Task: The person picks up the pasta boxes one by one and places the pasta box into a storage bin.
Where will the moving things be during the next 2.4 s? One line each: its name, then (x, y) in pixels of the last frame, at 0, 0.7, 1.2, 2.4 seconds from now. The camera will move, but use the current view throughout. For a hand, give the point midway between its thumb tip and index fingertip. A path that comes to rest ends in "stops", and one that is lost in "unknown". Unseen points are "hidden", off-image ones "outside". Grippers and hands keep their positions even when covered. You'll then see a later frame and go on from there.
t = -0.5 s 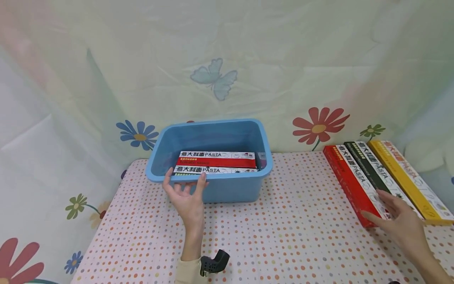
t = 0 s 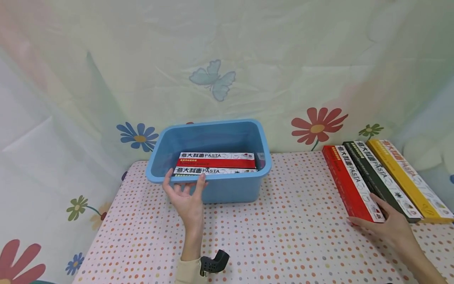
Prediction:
red and white pasta box: (352, 184) (349, 184) (344, 184) (242, 135)
right hand: (375, 203) (375, 204) (375, 202) (281, 141)

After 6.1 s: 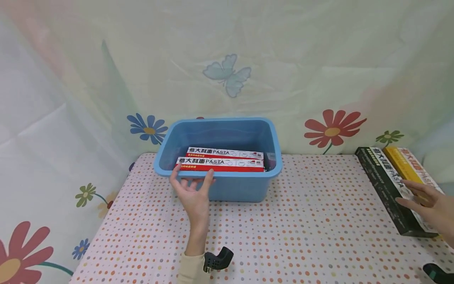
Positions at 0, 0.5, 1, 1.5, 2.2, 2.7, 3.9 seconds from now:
dark green and white pasta box: (394, 190) (394, 190) (398, 189) (395, 189) (326, 157) (250, 127) (218, 143)
right hand: (415, 186) (415, 201) (418, 215) (421, 217) (358, 180) (288, 137) (247, 139)

